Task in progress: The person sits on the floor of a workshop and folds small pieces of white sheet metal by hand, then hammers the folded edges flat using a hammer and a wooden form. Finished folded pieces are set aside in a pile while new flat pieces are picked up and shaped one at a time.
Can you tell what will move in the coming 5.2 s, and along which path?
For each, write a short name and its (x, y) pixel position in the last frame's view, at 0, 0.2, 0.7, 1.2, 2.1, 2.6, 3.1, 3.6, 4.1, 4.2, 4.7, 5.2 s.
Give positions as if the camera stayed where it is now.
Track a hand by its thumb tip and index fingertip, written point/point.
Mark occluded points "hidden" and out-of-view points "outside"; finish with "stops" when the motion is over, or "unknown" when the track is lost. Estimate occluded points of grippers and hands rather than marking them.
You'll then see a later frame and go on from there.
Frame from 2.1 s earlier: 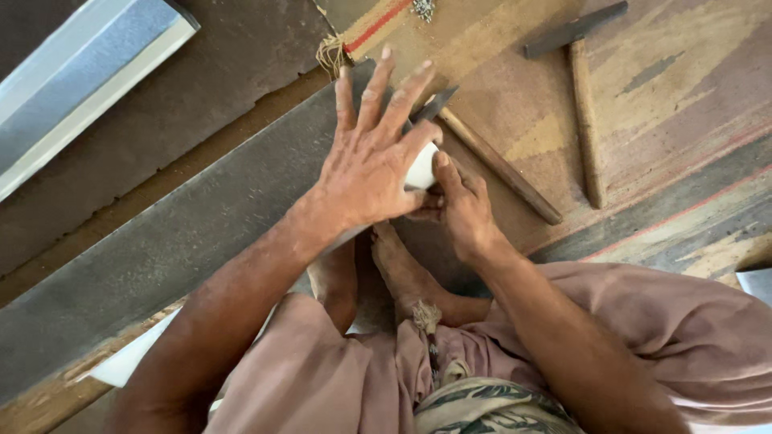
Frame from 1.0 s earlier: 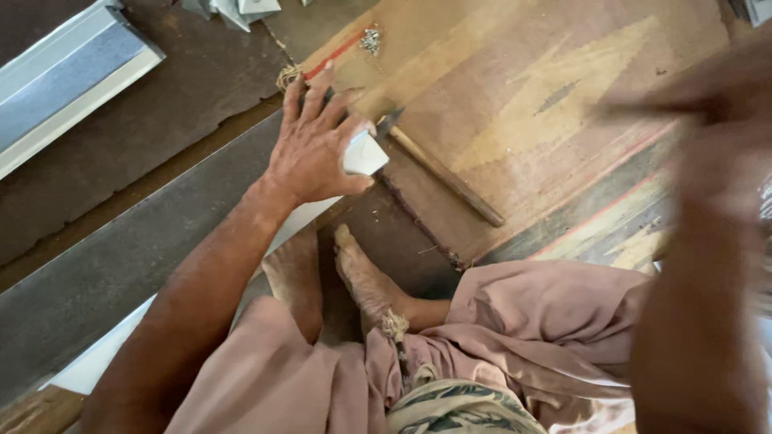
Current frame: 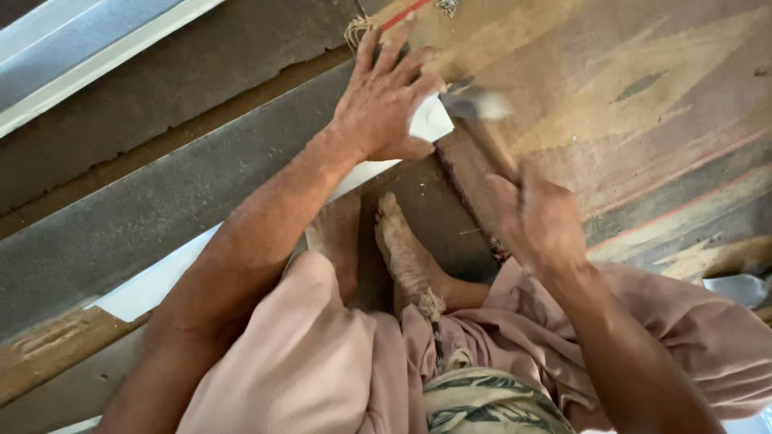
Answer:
large hammer with long dark head: (497, 145) (490, 148) (694, 150) (710, 245) (568, 98) (539, 130) stops
small hammer with pointed head: (498, 144) (498, 144) (498, 144) (498, 144) (498, 144) (493, 119) (470, 135) (469, 139) (531, 144) (530, 145) (517, 136) (531, 129)
long folded white sheet-metal channel: (283, 207) (285, 208) (272, 212) (270, 210) (280, 210) (228, 175) (228, 169) (223, 173) outside outside (168, 173) (257, 145)
left hand: (425, 146)/(440, 83) (421, 143)/(437, 89) (423, 149)/(432, 84) (420, 147)/(430, 84) (403, 152)/(429, 93) (350, 141)/(357, 74) (352, 141)/(360, 76) (336, 140)/(338, 79) unknown
right hand: (495, 185)/(520, 190) (494, 184)/(509, 186) (631, 217)/(616, 207) (680, 219)/(725, 181) (530, 168)/(551, 141) (505, 167)/(515, 124) (470, 170)/(476, 134) (464, 177)/(467, 146) (492, 167)/(508, 136) (487, 163)/(503, 132) (480, 161)/(495, 143) (479, 145)/(489, 141)

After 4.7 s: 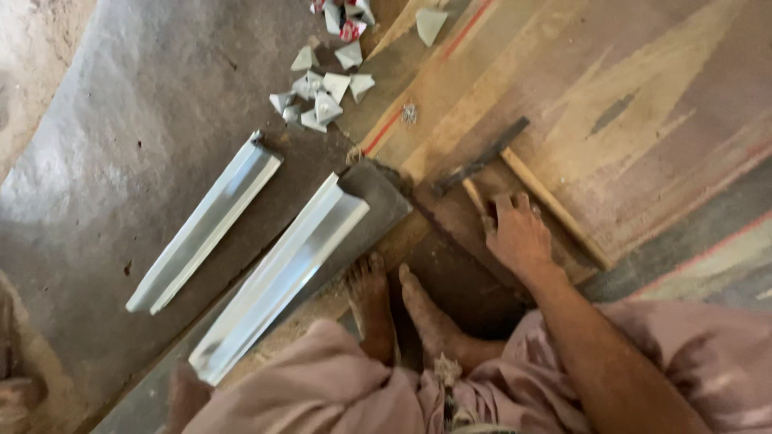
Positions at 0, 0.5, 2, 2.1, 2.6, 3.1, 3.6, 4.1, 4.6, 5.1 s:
small hammer with pointed head: (478, 201) (467, 198) (467, 198) (467, 198) (467, 198) (467, 198) (467, 198) (484, 198) (462, 146) (456, 191)
long folded white sheet-metal channel: (280, 277) (290, 257) (280, 269) (288, 260) (296, 249) (298, 249) (295, 250) (296, 249) stops
small folded metal corner cap with red print inside: hidden hidden (431, 185) (431, 163) (392, 158) (400, 170) (389, 165) (387, 171) stops
left hand: (168, 354)/(144, 380) (301, 26)/(293, 21) (366, 214)/(347, 181) (384, 213)/(365, 177) (393, 202)/(372, 154) (390, 198)/(377, 168) (393, 189)/(375, 161) (395, 186)/(376, 162) (391, 189)/(371, 167) (387, 193)/(371, 169)
right hand: (486, 221)/(499, 200) (474, 209)/(486, 202) (431, 203)/(424, 162) (443, 179)/(425, 144) (419, 167)/(384, 138) (430, 181)/(401, 153) (407, 204)/(391, 145) (506, 230)/(519, 209) (475, 198)/(487, 191) (476, 224)/(482, 222)

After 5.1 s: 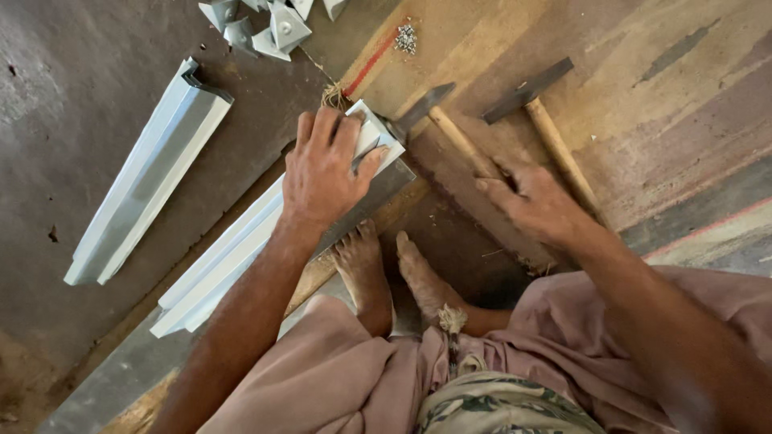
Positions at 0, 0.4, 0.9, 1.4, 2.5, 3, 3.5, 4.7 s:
large hammer with long dark head: (550, 135) (550, 135) (550, 135) (550, 135) (550, 135) (550, 135) (574, 126) (417, 144)
small hammer with pointed head: (464, 147) (461, 133) (456, 156) (450, 181) stops
long folded white sheet-metal channel: (275, 227) (266, 234) (256, 242) (254, 244) (227, 212) (236, 225) (256, 226) (251, 227)
small folded metal corner cap with red print inside: (375, 130) (373, 131) (374, 129) (387, 124) (340, 77) (369, 95) (387, 106) (386, 94)
left hand: (382, 154)/(360, 123) (381, 155)/(359, 122) (380, 154)/(360, 119) (396, 148)/(391, 111) (320, 43)/(365, 35) (349, 65)/(389, 80) (376, 77)/(407, 73) (381, 69)/(403, 61)
right hand: (484, 185)/(488, 179) (493, 173)/(507, 154) (424, 145)/(405, 120) (441, 91)/(428, 81) (395, 121)/(400, 114) (392, 139)/(407, 122) (585, 173)/(615, 157) (451, 194)/(476, 185)

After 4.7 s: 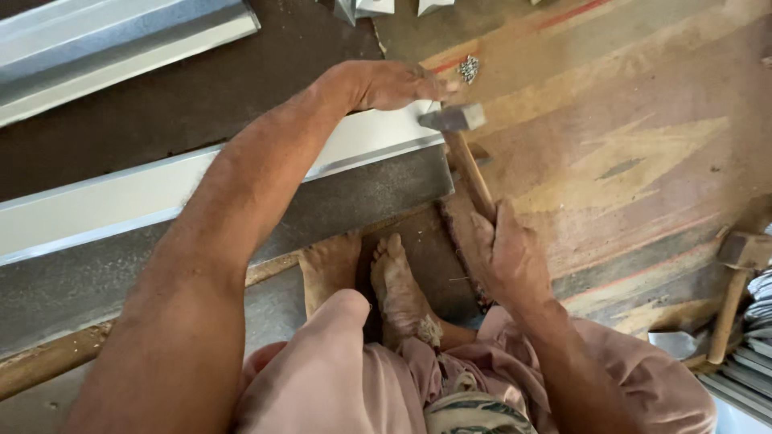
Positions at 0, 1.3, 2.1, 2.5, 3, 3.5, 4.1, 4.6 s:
large hammer with long dark head: (468, 169) (548, 161) (496, 145) (480, 164) (598, 122) (583, 156) stops
long folded white sheet-metal channel: (211, 187) (201, 182) (200, 181) (202, 180) (237, 249) (266, 219) (285, 205) (336, 266)
small folded metal corner cap with red print inside: (428, 111) (429, 107) (430, 106) (427, 105) (426, 135) (406, 109) (406, 112) (418, 197)
left hand: (451, 90)/(445, 90) (455, 82)/(461, 82) (458, 77)/(459, 76) (452, 77)/(457, 77) (418, 175)/(453, 137) (394, 149)/(425, 105) (401, 171)/(420, 106) (406, 227)/(424, 166)
right hand: (486, 222)/(502, 221) (537, 237)/(538, 233) (511, 229)/(521, 213) (498, 223)/(502, 233) (558, 138)/(563, 109) (477, 67)/(481, 59) (468, 178)/(472, 167) (469, 197)/(464, 198)

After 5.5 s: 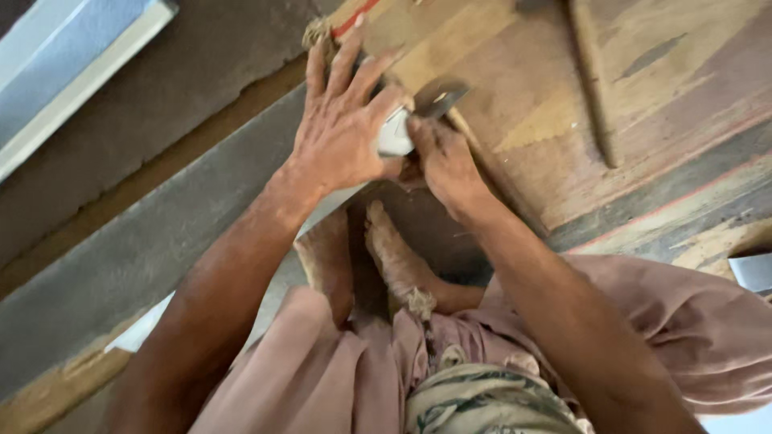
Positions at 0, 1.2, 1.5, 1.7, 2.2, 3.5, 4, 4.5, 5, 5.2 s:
large hammer with long dark head: (589, 66) (453, 152) (496, 143) (627, 202) (532, 165) (580, 118) stops
small hammer with pointed head: (485, 157) (485, 157) (485, 157) (485, 157) (485, 157) (478, 136) (458, 156) (506, 148) stops
long folded white sheet-metal channel: (271, 235) (240, 279) (229, 279) (225, 280) (217, 289) (257, 309) (247, 279) (157, 327) outside outside
small folded metal corner cap with red print inside: (396, 133) (404, 120) (406, 114) (406, 113) (405, 111) (349, 124) (348, 120) (340, 107) (226, 310) hidden
left hand: (397, 157)/(406, 104) (404, 150)/(406, 75) (400, 154)/(398, 74) (399, 153)/(398, 80) (401, 149)/(398, 78) (323, 166)/(319, 96) (327, 170)/(321, 101) (317, 150)/(310, 92) (204, 342)/(194, 302) (204, 377)/(189, 351)
right hand: (413, 124)/(405, 131) (487, 204)/(510, 200) (539, 195)/(519, 219) (547, 218)/(536, 206) (521, 187)/(529, 171) (480, 172)/(493, 139) (472, 186)/(475, 139) (503, 148)/(502, 117) (346, 252)/(333, 227) (372, 251)/(361, 231)

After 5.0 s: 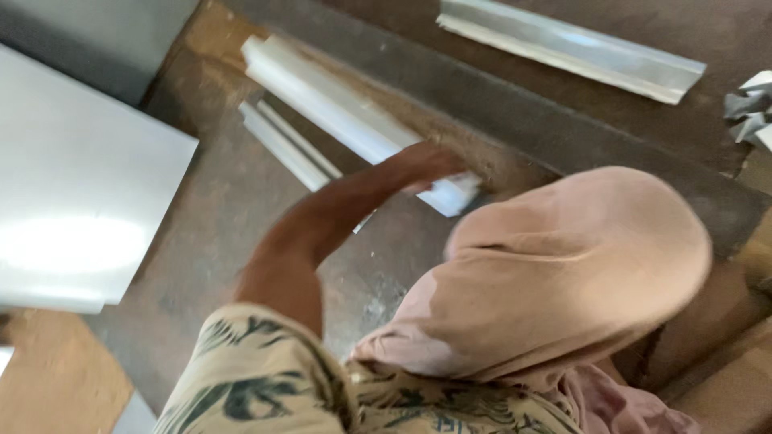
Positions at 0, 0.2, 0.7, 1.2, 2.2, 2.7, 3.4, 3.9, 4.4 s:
long folded white sheet-metal channel: (356, 121) (321, 151) (361, 128) hidden hidden hidden hidden hidden hidden
long folded white sheet-metal channel: (569, 48) (569, 48) (569, 48) (565, 43) (616, 128) (705, 143) (762, 173) outside outside
small folded metal corner cap: hidden hidden hidden hidden outside outside outside (758, 251) outside
left hand: (429, 185)/(465, 170) (365, 198)/(383, 182) (522, 83)/(543, 63) (603, 94)/(655, 57) (684, 164)/(682, 146) (763, 225)/(749, 235) (727, 252)/outside (737, 250)/outside (738, 256)/outside
right hand: (599, 252)/(609, 237) (592, 277)/(602, 263) (671, 327)/(683, 322) (603, 324)/(612, 318) outside (769, 235)/outside (759, 275)/outside (754, 280)/outside (738, 267)/outside

